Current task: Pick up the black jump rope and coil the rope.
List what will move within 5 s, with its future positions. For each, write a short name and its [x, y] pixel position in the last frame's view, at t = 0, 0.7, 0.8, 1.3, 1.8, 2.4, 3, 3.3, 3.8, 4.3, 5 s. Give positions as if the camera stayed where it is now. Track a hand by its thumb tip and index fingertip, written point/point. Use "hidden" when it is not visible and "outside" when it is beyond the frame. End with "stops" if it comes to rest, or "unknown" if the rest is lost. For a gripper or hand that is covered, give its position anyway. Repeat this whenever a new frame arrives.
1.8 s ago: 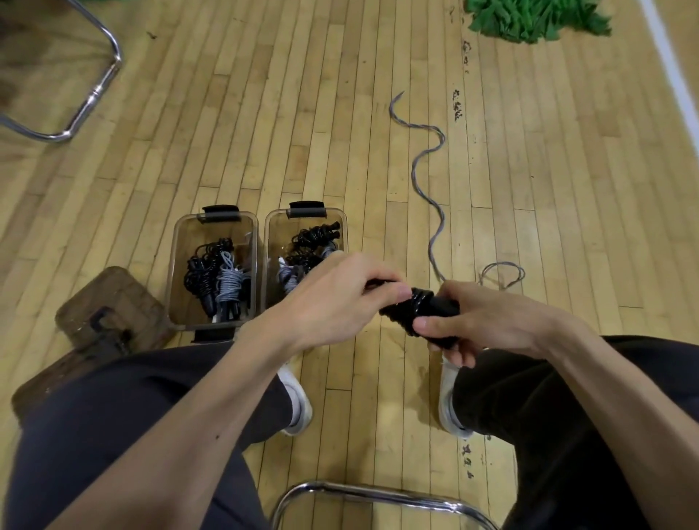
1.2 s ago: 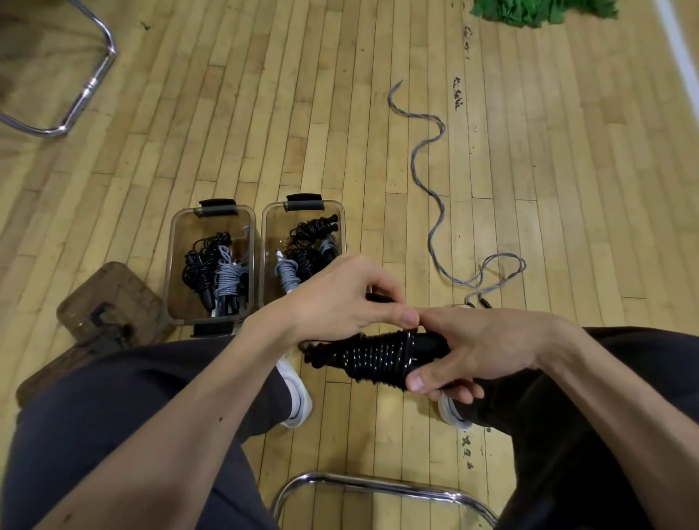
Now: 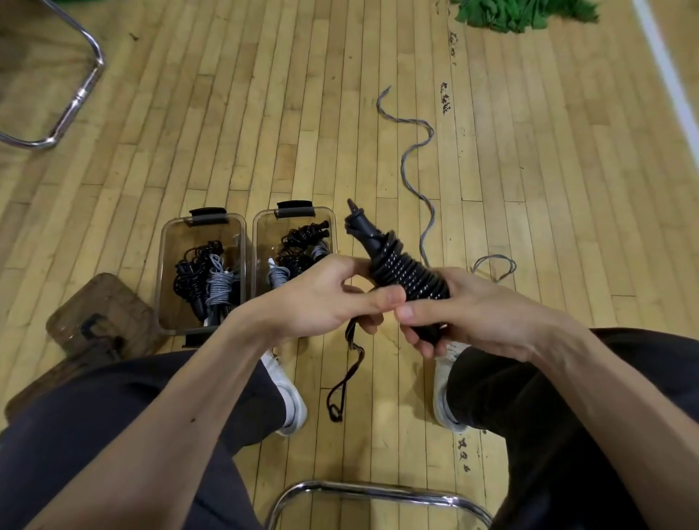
black jump rope: [402, 275] [402, 274] [398, 285] [391, 357] [367, 374] [405, 260] [407, 260] [394, 311] [365, 359] [376, 301] [303, 307]
left hand: [410, 294]/[405, 292] [385, 313]/[370, 323] [392, 316]/[372, 314] [409, 381]/[373, 334] [422, 338]/[385, 324] [378, 266]/[391, 288] [379, 299]/[375, 312] [391, 330]/[379, 316] [410, 345]/[384, 320] [354, 268]/[379, 270] [303, 301]/[318, 305]
right hand: [384, 322]/[389, 312] [388, 310]/[396, 304] [389, 327]/[398, 318] [383, 399]/[392, 377] [369, 410]/[355, 379] [386, 289]/[385, 286] [383, 284]/[401, 289] [378, 340]/[408, 340] [354, 376]/[377, 372] [369, 311]/[367, 330] [292, 296]/[307, 348]

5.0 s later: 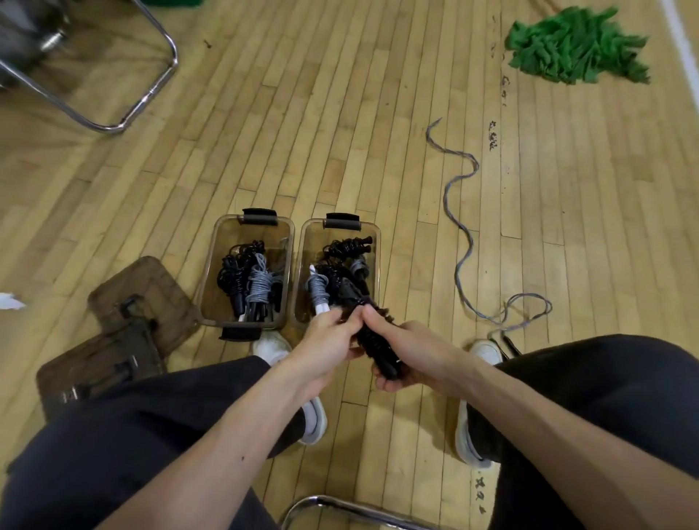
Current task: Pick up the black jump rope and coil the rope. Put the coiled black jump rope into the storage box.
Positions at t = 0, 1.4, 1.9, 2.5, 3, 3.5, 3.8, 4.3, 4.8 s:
black jump rope: [363, 317] [349, 284] [349, 284] [349, 284] [349, 284] [349, 284] [349, 284] [349, 284] hidden
gray-corded jump rope with black handles: [469, 249] [469, 249] [510, 334] [536, 314] [594, 184] [461, 213] [466, 234] [479, 249] [495, 204]
left hand: [362, 311]/[374, 317] [453, 283]/[454, 279] [537, 372]/[534, 379] [538, 315]/[531, 314] [623, 162]/[631, 175] [471, 141]/[442, 137] [472, 156]/[457, 191] [502, 171]/[457, 210] [456, 126]/[513, 198]
right hand: [360, 304]/[361, 357] [460, 276]/[453, 278] [532, 370]/[530, 364] [538, 323]/[531, 326] [632, 166]/[591, 164] [481, 209]/[451, 197] [460, 262]/[439, 205] [466, 279]/[483, 306] [517, 206]/[514, 259]

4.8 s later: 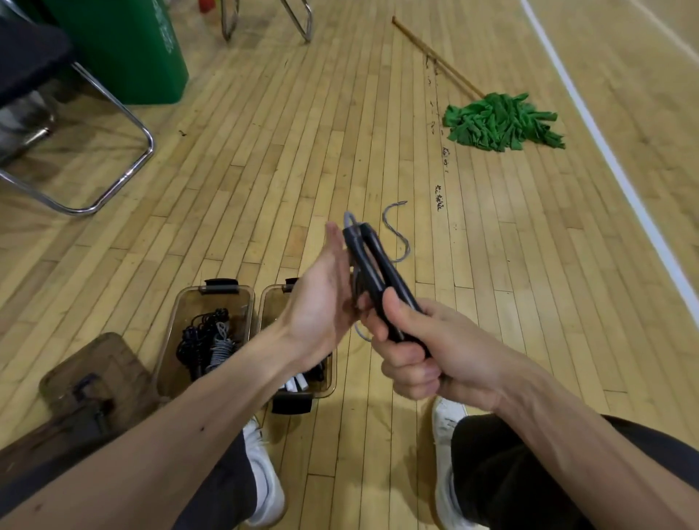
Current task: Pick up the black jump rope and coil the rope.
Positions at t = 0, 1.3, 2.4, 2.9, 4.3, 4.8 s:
gray-corded jump rope with black handles: [380, 282] [368, 383] [363, 384] [422, 275] [363, 391] [384, 344]
left hand: [338, 225]/[393, 277] [379, 376]/[360, 377] [395, 347]/[354, 372] [389, 303]/[369, 349] [380, 351]/[380, 360] [379, 338]/[384, 352]
right hand: [378, 290]/[383, 332] [356, 401]/[393, 414] [355, 406]/[406, 431] [421, 287]/[442, 331] [360, 405]/[405, 433] [391, 365]/[415, 398]

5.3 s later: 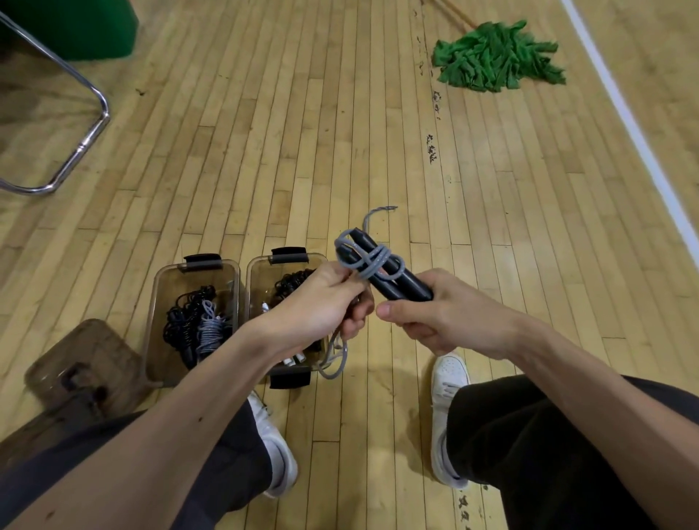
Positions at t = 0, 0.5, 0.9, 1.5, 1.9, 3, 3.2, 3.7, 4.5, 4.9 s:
gray-corded jump rope with black handles: [380, 266] [382, 275] [395, 335] [373, 363] [374, 343] [412, 246] [406, 258] [385, 273] [361, 391] [374, 348]
left hand: [369, 273]/[383, 292] [372, 308]/[357, 329] [393, 339]/[379, 333] [408, 351]/[383, 331] [412, 314]/[388, 317] [396, 264]/[419, 280] [396, 277]/[402, 308] [380, 291]/[357, 296] [415, 379]/[388, 357] [435, 293]/[395, 334]
right hand: [374, 314]/[410, 315] [383, 314]/[403, 320] [388, 369]/[410, 371] [380, 395]/[414, 392] [376, 370]/[410, 390] [406, 286]/[420, 299] [402, 292]/[418, 303] [381, 303]/[394, 316] [384, 429]/[398, 434] [393, 406]/[413, 405]

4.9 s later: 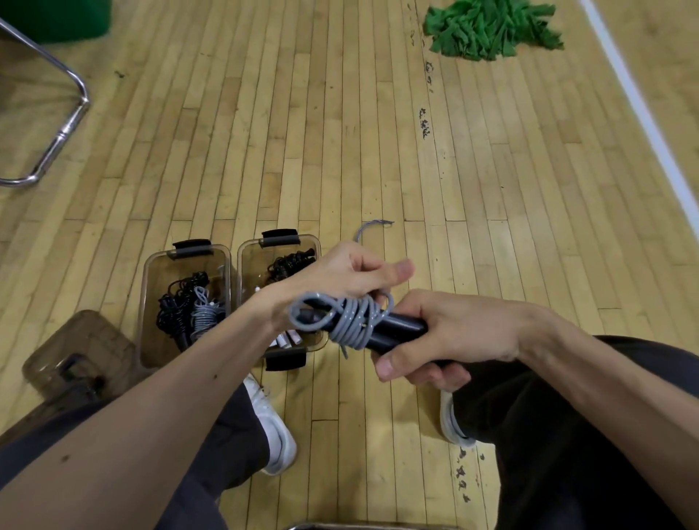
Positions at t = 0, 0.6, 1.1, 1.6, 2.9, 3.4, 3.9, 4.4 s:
gray-corded jump rope with black handles: [358, 321] [392, 213] [384, 253] [363, 320] [370, 248] [410, 208] [375, 285] [359, 364]
left hand: [420, 263]/[381, 308] [376, 233]/[372, 285] [384, 292]/[360, 310] [371, 316]/[354, 306] [376, 241]/[393, 262] [379, 265]/[397, 290] [378, 310]/[348, 324] [394, 340]/[371, 330]
right hand: [378, 379]/[398, 377] [388, 259]/[402, 266] [388, 285]/[404, 294] [373, 352]/[391, 351] [375, 296]/[386, 300] [404, 244]/[411, 235] [381, 309]/[387, 300] [383, 385]/[380, 372]

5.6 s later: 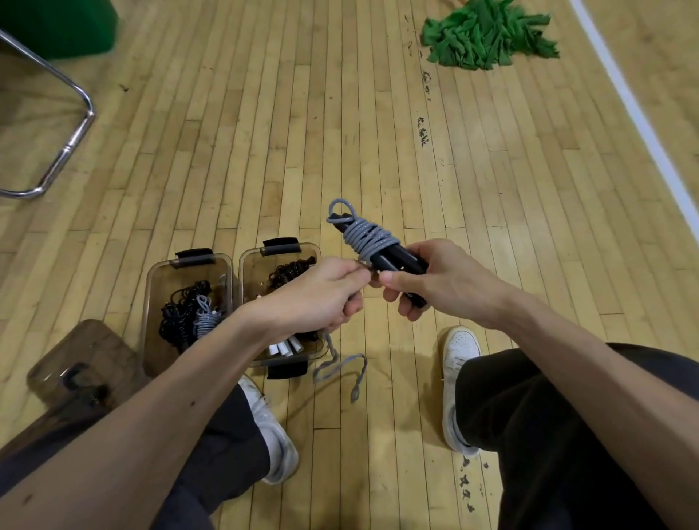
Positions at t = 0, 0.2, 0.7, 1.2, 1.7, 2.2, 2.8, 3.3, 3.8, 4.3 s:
gray-corded jump rope with black handles: [374, 243] [373, 251] [373, 299] [355, 361] [352, 353] [351, 269] [393, 212] [370, 268] [353, 365] [354, 359]
left hand: [371, 270]/[382, 290] [376, 291]/[369, 308] [371, 310]/[341, 315] [396, 349]/[360, 324] [412, 319]/[364, 317] [359, 279]/[360, 261] [369, 255]/[365, 309] [373, 287]/[346, 302] [391, 333]/[375, 324] [392, 318]/[380, 320]
right hand: [379, 276]/[378, 278] [379, 279]/[383, 284] [379, 324]/[384, 326] [385, 380]/[395, 379] [388, 379]/[397, 379] [372, 317]/[355, 314] [395, 258]/[393, 258] [378, 296]/[389, 300] [382, 388]/[392, 383] [391, 387]/[398, 385]

